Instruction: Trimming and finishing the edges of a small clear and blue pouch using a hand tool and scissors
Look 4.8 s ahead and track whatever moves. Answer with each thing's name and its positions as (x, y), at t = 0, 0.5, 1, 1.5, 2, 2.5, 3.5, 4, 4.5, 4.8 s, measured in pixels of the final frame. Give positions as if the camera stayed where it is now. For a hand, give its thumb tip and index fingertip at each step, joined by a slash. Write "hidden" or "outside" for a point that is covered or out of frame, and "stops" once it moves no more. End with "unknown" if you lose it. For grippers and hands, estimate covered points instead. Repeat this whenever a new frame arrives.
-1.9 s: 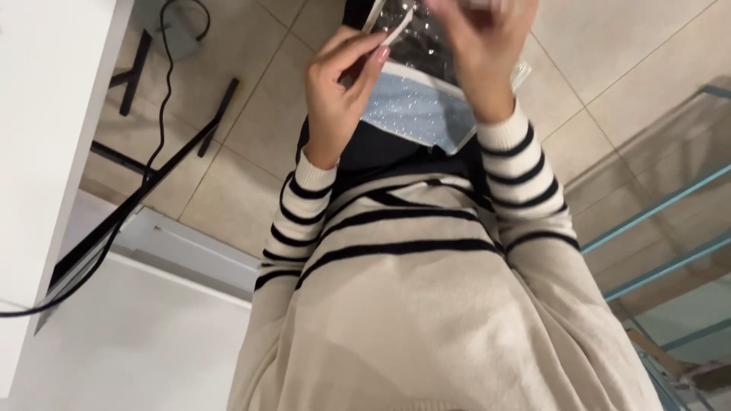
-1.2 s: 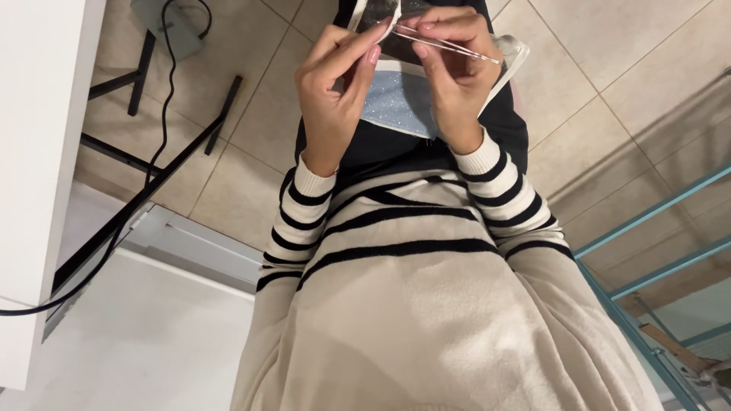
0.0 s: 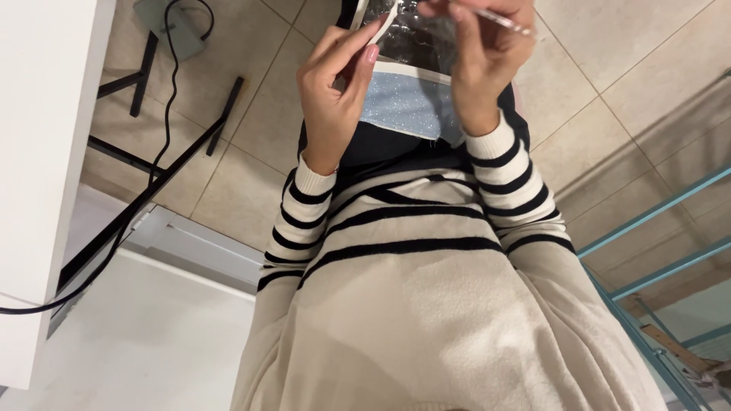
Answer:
clear and blue pouch: (413, 73) (387, 99) (403, 98) (428, 89) (433, 77) (426, 79) (415, 100) (394, 100) (408, 96) (425, 125)
pink and silver tweezers: (485, 15) outside outside (447, 113) (453, 120) (458, 106) (491, 90) (488, 116) (485, 137) (483, 149)
left hand: (373, 46)/(379, 18) (354, 52)/(356, 35) (366, 62)/(361, 53) (380, 98)/(372, 95) (385, 106)/(378, 103) (381, 105)/(377, 101) (383, 99)/(377, 94) (358, 73)/(348, 52) (373, 66)/(374, 49) (418, 96)/(421, 85)

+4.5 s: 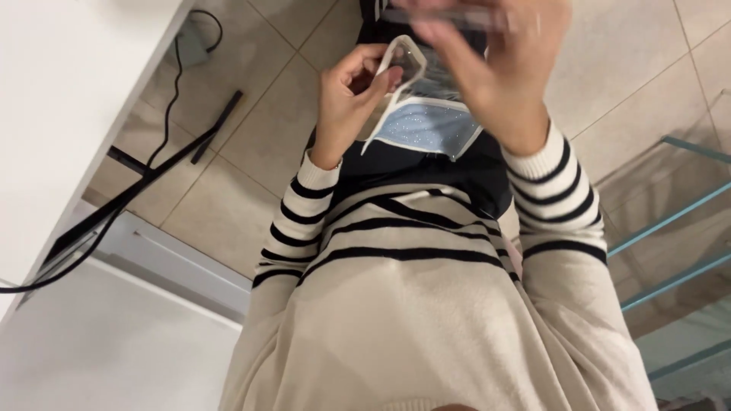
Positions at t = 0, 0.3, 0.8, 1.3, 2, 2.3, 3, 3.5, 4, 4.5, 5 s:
clear and blue pouch: (425, 103) (445, 122) (483, 135) (480, 133) (490, 115) (488, 124) (501, 137) (499, 144) (496, 150) stops
pink and silver tweezers: (497, 136) (494, 148) (538, 153) (533, 153) (525, 143) (507, 183) (549, 183) (551, 181) (545, 166) (548, 176) (540, 163)
left hand: (398, 73)/(399, 59) (442, 95)/(445, 86) (476, 107)/(483, 107) (475, 105)/(478, 105) (482, 111)/(480, 108) (473, 103)/(475, 106) (483, 132)/(484, 133) (480, 136)/(486, 140) (479, 133)/(484, 134) (481, 135)/(485, 138) (485, 137)/(485, 141)

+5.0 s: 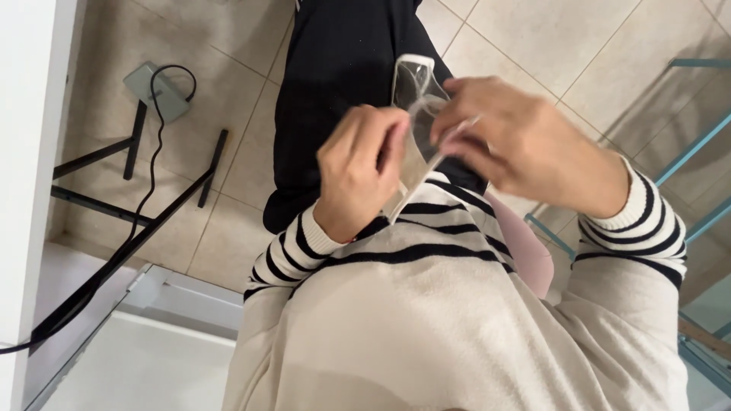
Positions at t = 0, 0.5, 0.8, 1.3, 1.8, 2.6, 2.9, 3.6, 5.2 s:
clear and blue pouch: (417, 131) (416, 126) (423, 130) (421, 133) (399, 123) (414, 132) (413, 130) (404, 119) (401, 111)
pink and silver tweezers: (459, 131) (475, 129) (478, 105) (463, 117) (447, 187) (465, 145) (456, 97) (421, 97) (428, 97)
left hand: (401, 119)/(403, 123) (400, 103)/(408, 84) (402, 107)/(416, 90) (410, 111)/(420, 105) (373, 94)/(386, 89) (397, 110)/(413, 100) (395, 116)/(400, 100) (381, 100)/(379, 102) (270, 101)/(223, 54)
right hand: (438, 150)/(440, 139) (434, 129)/(440, 115) (439, 110)/(448, 96) (433, 125)/(432, 116) (432, 198)/(424, 188) (422, 147)/(424, 135) (439, 102)/(444, 91) (406, 97)/(411, 101) (407, 100)/(410, 102)

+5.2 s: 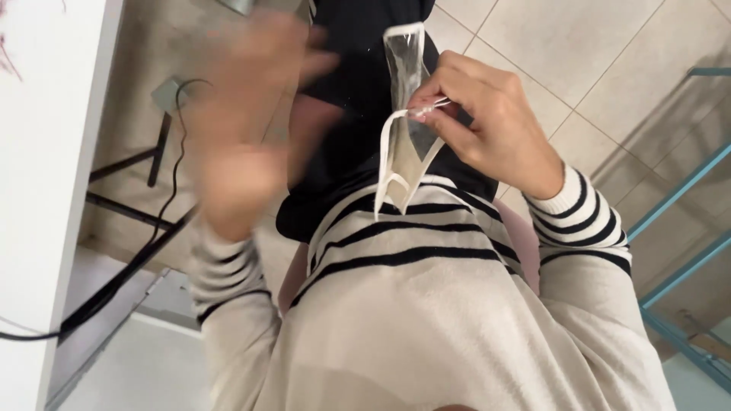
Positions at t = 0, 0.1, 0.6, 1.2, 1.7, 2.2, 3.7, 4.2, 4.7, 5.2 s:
clear and blue pouch: (407, 119) (408, 126) (418, 154) (410, 147) (410, 147) (404, 146) (382, 126) (274, 160) (331, 136) (372, 137)
pink and silver tweezers: (432, 105) (431, 119) (518, 136) (505, 146) (502, 135) (488, 143) (504, 22) (376, 30) (276, 36) (441, 94)
left hand: (284, 112)/(242, 70) (416, 142)/(411, 93) (421, 120)/(426, 114) (424, 135)/(428, 123) (423, 136)/(427, 125) (422, 134)/(425, 124) (383, 180)/(390, 170) (195, 151)/(208, 146) (277, 141)/(282, 149) (336, 152)/(329, 121)
right hand: (412, 108)/(414, 110) (415, 113)/(415, 116) (502, 139)/(487, 120) (475, 134)/(483, 119) (474, 124)/(470, 114) (459, 125)/(460, 119) (431, 16)/(420, 10) unknown

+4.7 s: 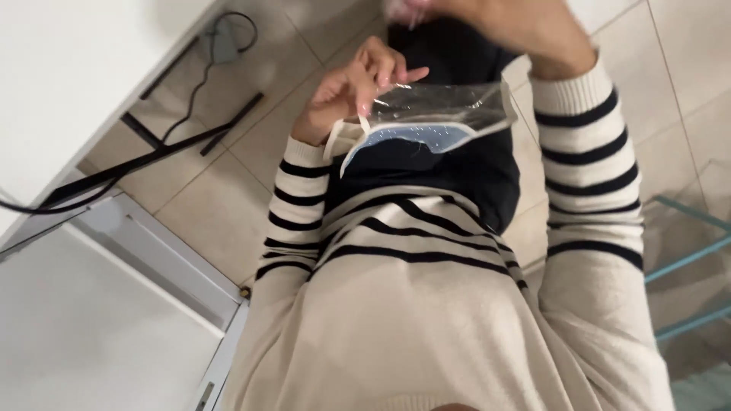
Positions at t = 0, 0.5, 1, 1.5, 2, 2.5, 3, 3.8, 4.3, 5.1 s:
clear and blue pouch: (425, 122) (443, 140) (465, 148) (456, 118) (450, 107) (445, 105) (447, 105) (453, 106) (453, 106) (433, 99)
pink and silver tweezers: (405, 9) (515, 129) (489, 196) (466, 120) (484, 75) (476, 81) (513, 69) (533, 62) (573, 121) (575, 122)
left hand: (370, 105)/(367, 115) (412, 139)/(416, 109) (444, 142)/(449, 127) (409, 91)/(412, 88) (424, 63)/(434, 63) (421, 57)/(430, 65) (417, 59)/(427, 60) outside unknown
right hand: (424, 12)/(407, 26) (494, 135)/(495, 128) (457, 197)/(458, 188) (447, 121)/(458, 113) (458, 70)/(472, 64) (455, 68)/(464, 72) (492, 58)/(498, 61) (498, 54)/(522, 48) (561, 111)/(565, 114) (551, 120)/(557, 117)

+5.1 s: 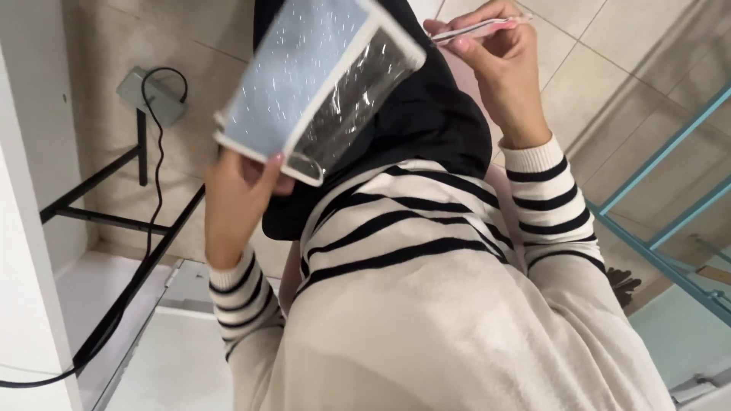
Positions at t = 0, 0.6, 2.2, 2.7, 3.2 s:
pink and silver tweezers: (477, 29) (503, 39) hidden hidden hidden
left hand: (281, 154)/(275, 162) (398, 79)/(404, 81) (311, 29)/(315, 28) outside outside
right hand: (447, 44)/(454, 33) (481, 37)/(487, 30) unknown

